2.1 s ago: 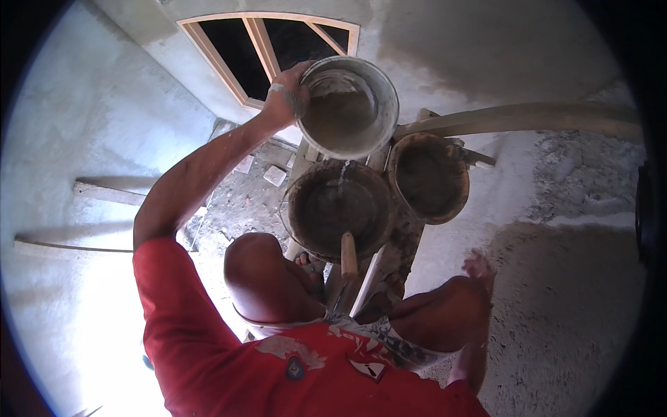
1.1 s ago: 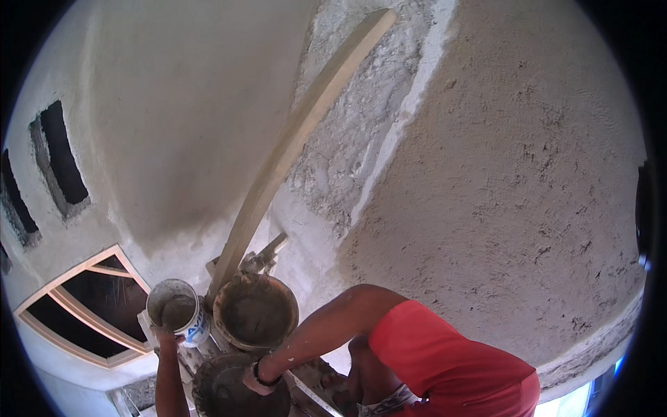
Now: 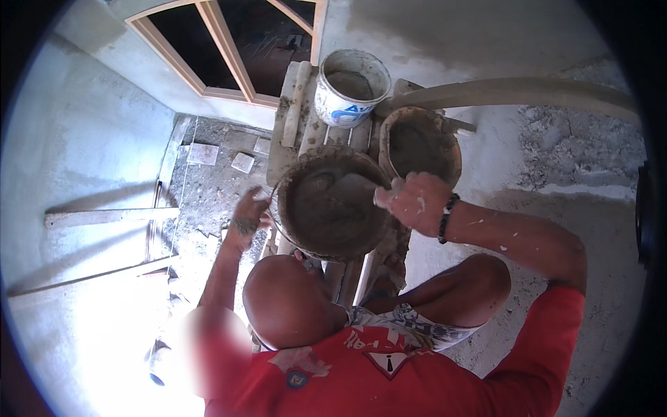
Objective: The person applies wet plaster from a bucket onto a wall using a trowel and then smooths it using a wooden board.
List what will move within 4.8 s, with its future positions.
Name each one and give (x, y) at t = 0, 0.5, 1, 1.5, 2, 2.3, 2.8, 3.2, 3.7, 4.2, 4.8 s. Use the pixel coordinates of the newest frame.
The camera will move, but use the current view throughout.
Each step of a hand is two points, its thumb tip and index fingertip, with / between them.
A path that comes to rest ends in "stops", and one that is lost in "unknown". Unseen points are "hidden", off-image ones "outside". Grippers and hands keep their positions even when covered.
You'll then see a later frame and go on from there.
metal trowel with wooden handle: (364, 192) (354, 199) (358, 195) (353, 189) (390, 155) (375, 158) (364, 156) (375, 183) (376, 178) (353, 108) (375, 169)
left hand: (267, 202)/(263, 192) (292, 221)/(294, 214) (292, 219)/(292, 207) (263, 166)/(285, 161) (294, 139)/(320, 149) (306, 154)/(322, 146) (296, 194)/(283, 174) (290, 198)/(285, 190) (310, 202)/(311, 173) (375, 238)/(389, 201) (304, 201)/(283, 169)
right hand: (396, 203)/(388, 194) (366, 213)/(370, 207) (374, 198)/(367, 189) (364, 199)/(367, 197) (424, 194)/(426, 177) (398, 191)/(401, 173) (390, 195)/(389, 171) (417, 222)/(412, 201) (397, 223)/(397, 202) (395, 139)/(389, 113) (387, 185)/(375, 168)

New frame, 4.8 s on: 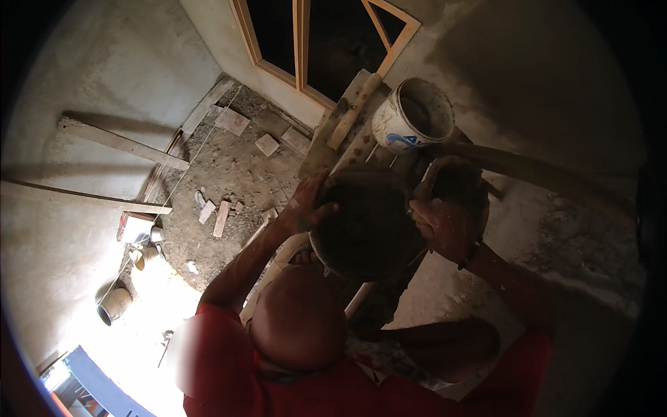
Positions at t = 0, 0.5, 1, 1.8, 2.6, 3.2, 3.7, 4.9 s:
metal trowel with wooden handle: (415, 204) (419, 219) (386, 227) (391, 209) (400, 200) (377, 221) (377, 221) hidden
left hand: (334, 209)/(325, 169) (320, 221)/(315, 186) (317, 224)/(318, 222) (318, 223)/(319, 223) (319, 224)/(320, 225) (321, 233)/(319, 222) (318, 226)/(318, 223) (318, 224)/(319, 225)
right hand: (422, 224)/(417, 203) (438, 231)/(434, 214) (407, 244)/(402, 235) (406, 213)/(399, 202) (414, 212)/(409, 196) (397, 228)/(395, 227) (407, 239)/(402, 223) (398, 229)/(400, 227)

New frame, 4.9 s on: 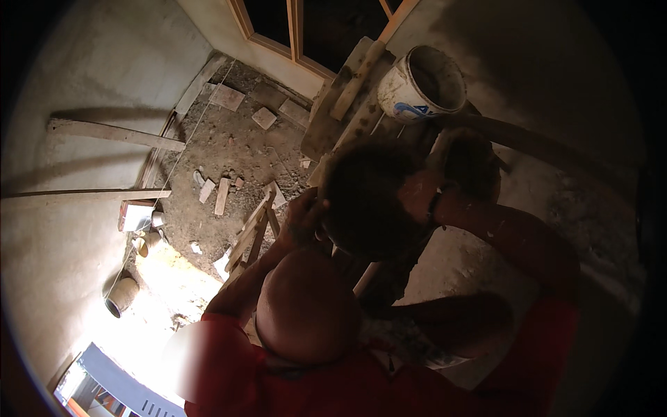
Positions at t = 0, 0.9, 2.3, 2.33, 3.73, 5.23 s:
right hand: (412, 205)/(413, 202) (411, 228)/(407, 220) (406, 226)/(402, 219) (408, 227)/(404, 220) (405, 219)/(399, 211) (402, 220)/(401, 213)

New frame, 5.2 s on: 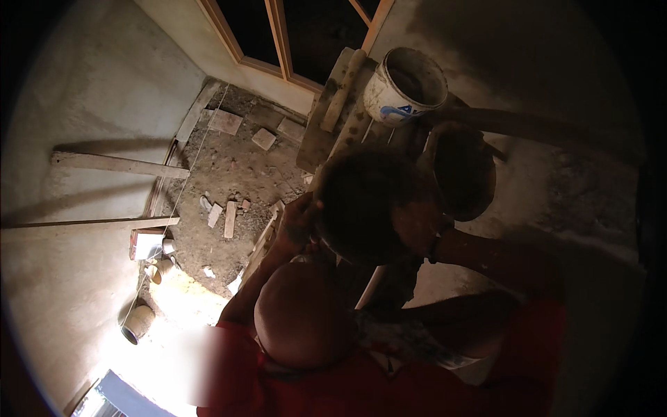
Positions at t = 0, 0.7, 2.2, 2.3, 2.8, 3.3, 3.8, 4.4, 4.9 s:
right hand: (398, 220)/(397, 214) (395, 211)/(391, 205) (402, 246)/(404, 246) (410, 236)/(411, 237) (400, 202)/(403, 197) (409, 233)/(395, 225) (412, 223)/(409, 213) (408, 248)/(404, 232) (406, 244)/(401, 233)

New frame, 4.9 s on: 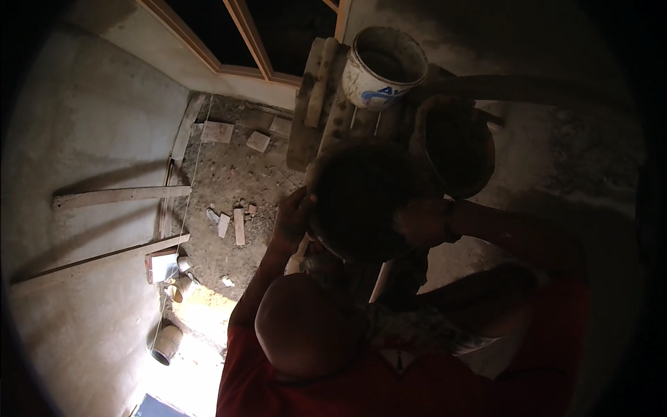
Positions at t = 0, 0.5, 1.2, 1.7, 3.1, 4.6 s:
metal trowel with wooden handle: hidden (387, 224) (390, 197) (392, 178) hidden hidden
left hand: (315, 197)/(320, 194) (313, 196)/(320, 196) (315, 196)/(320, 194) (316, 197)/(321, 194) (317, 187)/(321, 185) (393, 268)/(401, 259)
right hand: (409, 233)/(402, 221) (411, 233)/(403, 223) (408, 213)/(403, 199) (404, 197)/(395, 187) (408, 236)/(401, 217) (429, 231)/(427, 222)

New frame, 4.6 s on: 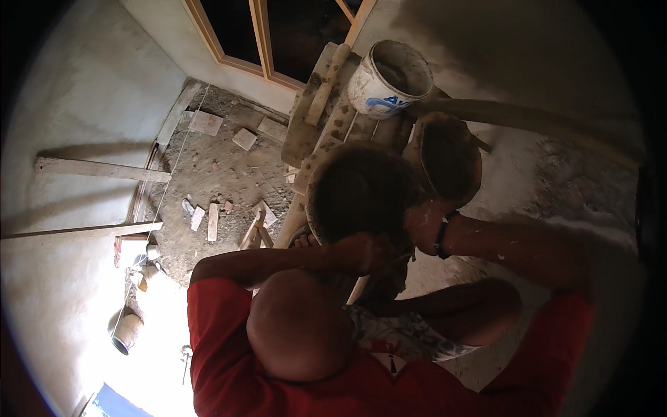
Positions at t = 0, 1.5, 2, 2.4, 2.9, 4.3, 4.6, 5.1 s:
large dark plaster bucket: (364, 201) (364, 200) (366, 203) (366, 202) (365, 205) (356, 195) (357, 204) (538, 230)
metal trowel with wooden handle: hidden hidden (407, 194) (398, 186) (386, 177) hidden (405, 189) (612, 292)
left hand: (379, 267)/(387, 259) (333, 227)/(335, 215) (330, 209)/(333, 195) (324, 212)/(330, 199) (333, 218)/(336, 208) (313, 233)/(316, 224) (304, 214)/(310, 218) (513, 276)/(476, 239)
right hand: (419, 233)/(416, 225) (385, 209)/(386, 208) (421, 211)/(420, 207) (377, 218)/(376, 218) (399, 205)/(402, 205) (374, 243)/(383, 240) (428, 221)/(422, 207) (594, 352)/(590, 331)

